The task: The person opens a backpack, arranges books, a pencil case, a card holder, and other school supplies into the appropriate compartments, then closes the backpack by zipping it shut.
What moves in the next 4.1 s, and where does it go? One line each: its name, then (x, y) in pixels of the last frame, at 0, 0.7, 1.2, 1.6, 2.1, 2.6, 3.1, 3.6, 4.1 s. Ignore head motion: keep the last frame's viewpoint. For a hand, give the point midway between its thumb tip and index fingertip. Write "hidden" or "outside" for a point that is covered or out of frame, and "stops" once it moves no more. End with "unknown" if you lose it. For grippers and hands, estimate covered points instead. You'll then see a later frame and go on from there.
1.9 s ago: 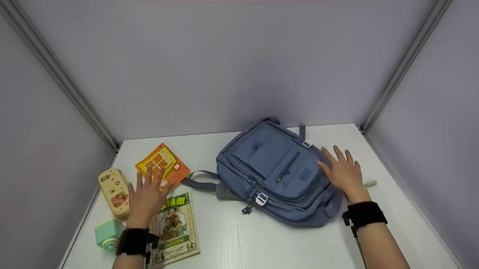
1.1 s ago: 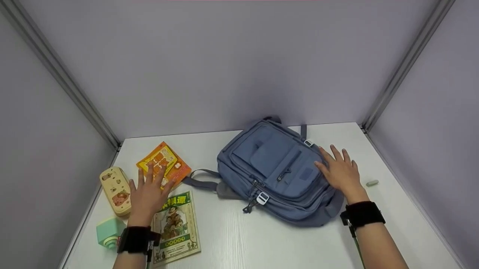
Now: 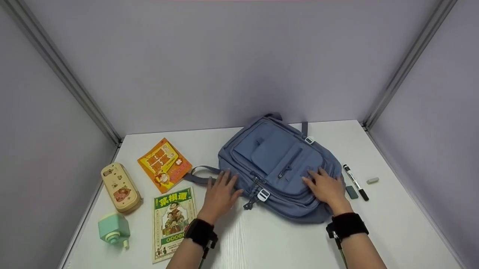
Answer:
blue backpack: (278, 168) (269, 170) (263, 175) (261, 176) (260, 176) (260, 175) (259, 172) (256, 169) (254, 166)
left hand: (237, 182) (231, 191) (223, 186) (229, 186) (266, 223) (249, 211) (234, 198) (229, 192) (226, 187)
right hand: (305, 174) (294, 178) (284, 188) (286, 186) (296, 176) (293, 182) (286, 189) (282, 187) (278, 181)

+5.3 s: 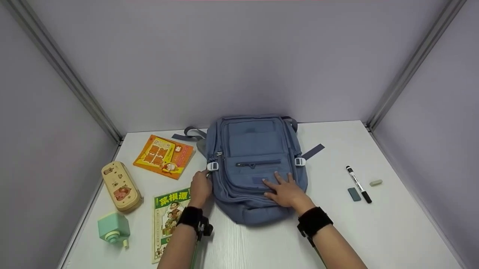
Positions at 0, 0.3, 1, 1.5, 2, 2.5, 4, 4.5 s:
left hand: (208, 174) (209, 183) (211, 204) (217, 214) (229, 209) (233, 206) (228, 198) (227, 200)

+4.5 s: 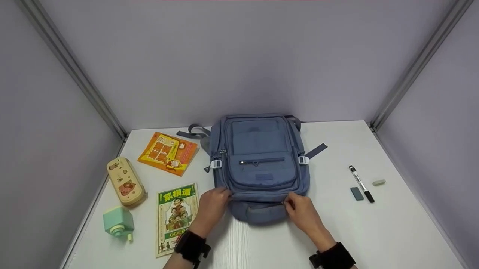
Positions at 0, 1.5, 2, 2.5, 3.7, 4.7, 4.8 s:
left hand: (230, 196) (252, 192) (250, 189) (248, 186) (249, 184) (243, 161) (242, 161)
right hand: (283, 204) (307, 194) (315, 183) (312, 173) (305, 157) (287, 166) (288, 163)

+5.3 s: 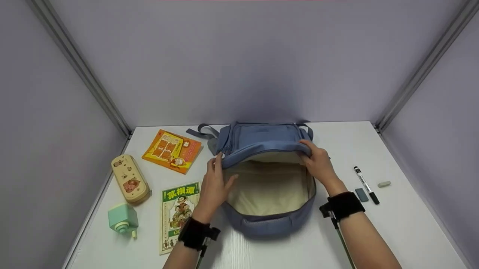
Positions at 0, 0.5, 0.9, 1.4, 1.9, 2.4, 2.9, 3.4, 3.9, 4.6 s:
green and cream illustrated book: (182, 217) (182, 217) (182, 217) (182, 216) (187, 202) (187, 202) (187, 202) (189, 189) (189, 193) (198, 180)
left hand: (229, 165) (232, 197) (232, 197) (200, 209) (186, 201) (172, 214) (174, 217) (166, 190) (165, 190) (163, 177)

